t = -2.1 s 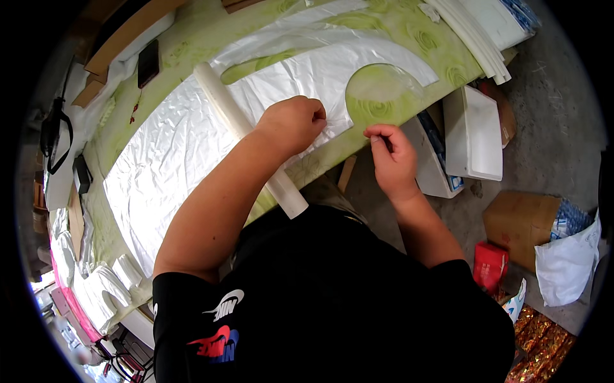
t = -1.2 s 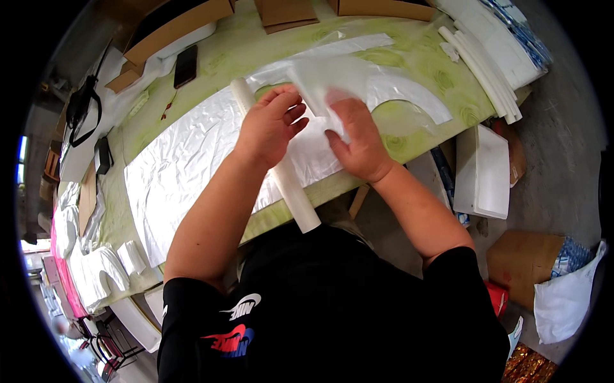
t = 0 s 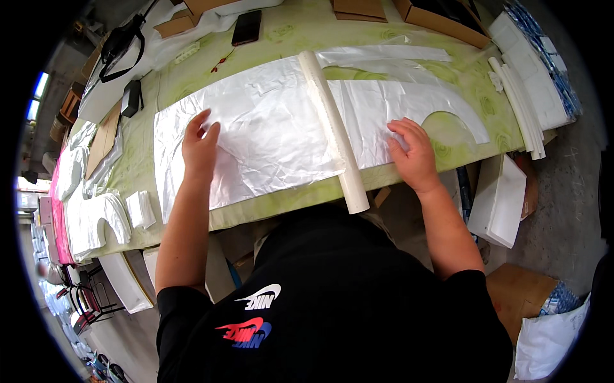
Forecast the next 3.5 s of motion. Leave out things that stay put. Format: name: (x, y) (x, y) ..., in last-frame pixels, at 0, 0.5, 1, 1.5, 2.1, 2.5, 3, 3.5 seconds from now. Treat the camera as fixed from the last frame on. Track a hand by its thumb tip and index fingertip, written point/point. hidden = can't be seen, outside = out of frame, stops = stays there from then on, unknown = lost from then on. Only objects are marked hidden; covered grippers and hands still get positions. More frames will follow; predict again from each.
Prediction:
white foam tube: (334, 129) (332, 132) (317, 133) (273, 139) (259, 144) (244, 153) (197, 169) (161, 188)
thin translucent plastic apron: (307, 120) (318, 126) (336, 113) (301, 120) (266, 126) (252, 133) (204, 149) (165, 168)
left hand: (220, 126)/(212, 114) (318, 138)/(312, 100) (322, 142)/(337, 117) (294, 165)/(294, 138) (252, 152)/(242, 141) (255, 152)/(263, 143) (233, 174)/(225, 149) (186, 171)/(156, 150)
right hand: (391, 141)/(391, 127) (366, 175)/(363, 160) (337, 196)/(329, 183) (312, 123)/(307, 99) (265, 161)/(258, 147) (272, 198)/(265, 189) (243, 242)/(232, 243) (263, 232)/(250, 231)

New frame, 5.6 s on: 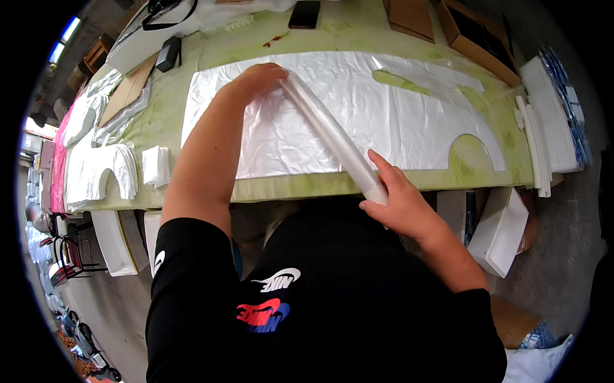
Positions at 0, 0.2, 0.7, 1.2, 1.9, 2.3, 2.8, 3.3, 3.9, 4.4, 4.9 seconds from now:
white foam tube: (342, 146) (359, 165) (418, 245) (408, 171) (377, 82) stops
thin translucent plastic apron: (324, 124) (328, 127) (330, 127) (345, 140) (346, 148) (338, 151) (332, 134) (337, 134) (353, 175) (359, 153) (357, 150)
left hand: (286, 75)/(283, 73) (290, 81)/(285, 79) (298, 73)/(291, 67) (347, 185)/(359, 141) (338, 206)/(366, 179) (334, 220)/(362, 185) (329, 170)/(316, 122) (347, 175)/(342, 126) (328, 189)/(357, 171) (338, 163)/(336, 150) (352, 169)/(363, 138)
right hand: (367, 206)/(372, 152) (384, 228)/(388, 178) (430, 295)/(435, 271) (434, 235)/(441, 208) (403, 125)/(396, 96) (357, 194)/(346, 177) (345, 140)/(355, 146) (347, 146)/(355, 135) (376, 192)/(368, 172) (369, 165)/(375, 165) (368, 159)/(373, 151)

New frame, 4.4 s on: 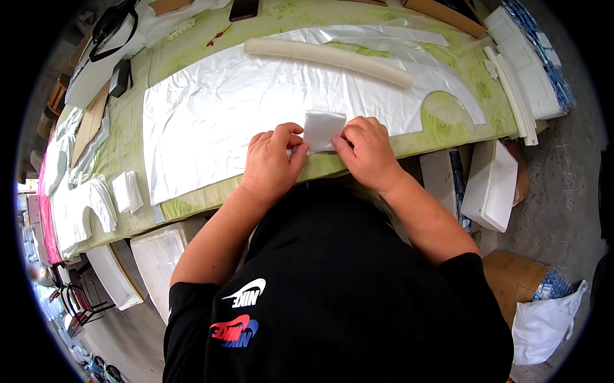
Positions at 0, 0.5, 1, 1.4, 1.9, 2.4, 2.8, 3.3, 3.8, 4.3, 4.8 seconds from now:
thin translucent plastic apron: (324, 131) (322, 129) (315, 135) (279, 192) (176, 176) (133, 187) hidden hidden hidden hidden hidden
small folded white plastic packet: hidden hidden hidden hidden hidden hidden hidden hidden (167, 246) (163, 267) (191, 312)
left hand: (303, 147)/(297, 134) (318, 150)/(324, 115) (292, 201)/(297, 197) (268, 184)/(282, 177) (160, 184)/(147, 171) (120, 193)/(107, 188) (98, 270)/(89, 190) (131, 250)/(125, 238) (167, 250)/(154, 247) (160, 273)/(157, 263) (181, 315)/(180, 311)
right hand: (335, 142)/(342, 140) (334, 136)/(338, 126) (327, 143)/(320, 117) (292, 198)/(274, 164) (279, 183)/(267, 159) (282, 182)/(272, 169) (355, 106)/(351, 91) (354, 144)/(347, 134) (343, 141)/(336, 132) stops

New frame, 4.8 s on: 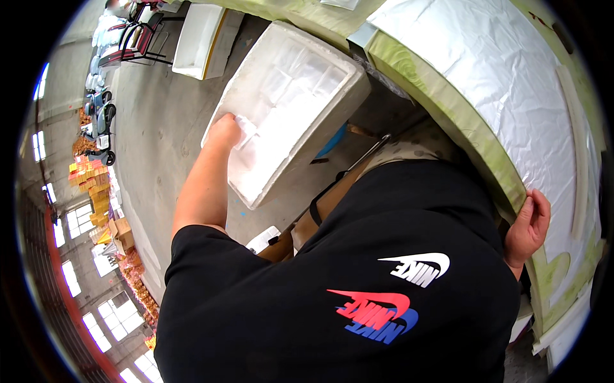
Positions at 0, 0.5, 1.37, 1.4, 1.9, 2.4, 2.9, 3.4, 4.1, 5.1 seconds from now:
stack of folded white plastic aprons: (340, 3) (340, 3) (340, 3) (340, 3) outside outside (376, 2) outside (477, 87) (244, 124)
small folded white plastic packet: (242, 131) (260, 115) hidden hidden hidden hidden hidden hidden hidden hidden
left hand: (230, 125)/(233, 121) (250, 115)/(250, 103) (242, 49)/(240, 43) (248, 35)/(245, 28) outside (362, 5)/outside outside outside (456, 99)/(472, 60) (237, 121)/(238, 110)
right hand: (529, 202)/(534, 190) (526, 201)/(531, 190) (519, 197)/(523, 192) (519, 197)/(523, 192) (516, 195)/(522, 190) (512, 195)/(518, 190) (513, 194)/(518, 189) (518, 177)/(534, 163) (463, 112)/(494, 69) (484, 130)/(496, 91)

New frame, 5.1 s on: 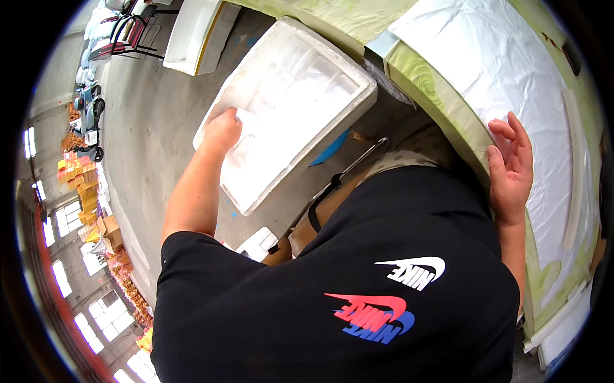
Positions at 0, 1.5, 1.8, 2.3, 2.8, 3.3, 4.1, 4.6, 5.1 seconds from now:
white foam tube: (577, 168) (577, 168) (567, 171) (556, 203) (559, 198) (556, 199) (537, 176) stops
large white foam box: (283, 113) (283, 113) (283, 113) (283, 113) (288, 105) (299, 106) (347, 78) stops
left hand: (233, 121)/(234, 109) (266, 84)/(263, 74) (465, 96)/(486, 88) (504, 151)/(524, 142) (306, 144)/(299, 125) (327, 131)/(318, 109) (527, 219)/(550, 198) (536, 237)/(543, 223) (551, 225)/(547, 217)
right hand: (491, 149)/(507, 113) (555, 181)/(570, 168) (554, 227)/(569, 213) (534, 232)/(553, 220) (542, 227)/(557, 216) (535, 231)/(553, 218) (533, 243)/(549, 240) (516, 261)/(524, 251) (532, 250)/(544, 245)

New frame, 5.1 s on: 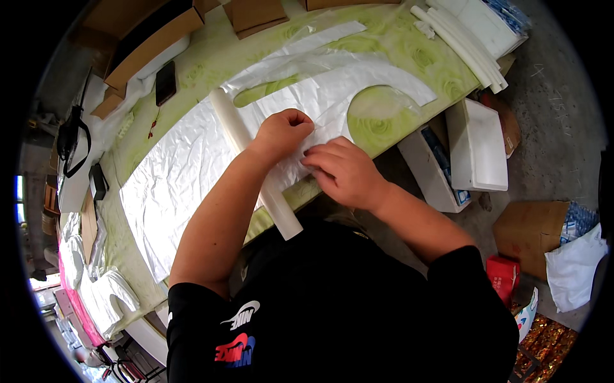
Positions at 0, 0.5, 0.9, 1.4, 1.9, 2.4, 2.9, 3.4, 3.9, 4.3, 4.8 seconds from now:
white foam tube: (251, 163) (251, 163) (251, 163) (251, 163) (251, 165) (225, 180) (212, 190) (207, 194) (199, 200) (177, 216) (159, 232)
thin translucent plastic apron: (245, 153) (267, 127) (274, 125) (257, 142) (266, 143) (259, 141) (256, 144) (247, 150) (228, 159) (211, 175) (184, 197)
left hand: (308, 127)/(306, 129) (321, 88)/(312, 90) (203, 103)/(210, 104) (165, 177)/(154, 170) (241, 185)/(226, 153) (232, 182)/(227, 169) (219, 208)/(205, 189) (211, 212)/(212, 200) (190, 197)/(198, 182) (151, 219)/(158, 200) (165, 225)/(156, 220)
right hand: (323, 168)/(312, 154) (335, 102)/(311, 76) (357, 80)/(368, 50) (358, 78)/(364, 58) (293, 150)/(281, 134) (245, 162)/(231, 150) (294, 62)/(313, 52) (233, 135)/(229, 109) (200, 223)/(188, 217) (190, 248)/(189, 249) (206, 272)/(193, 274)

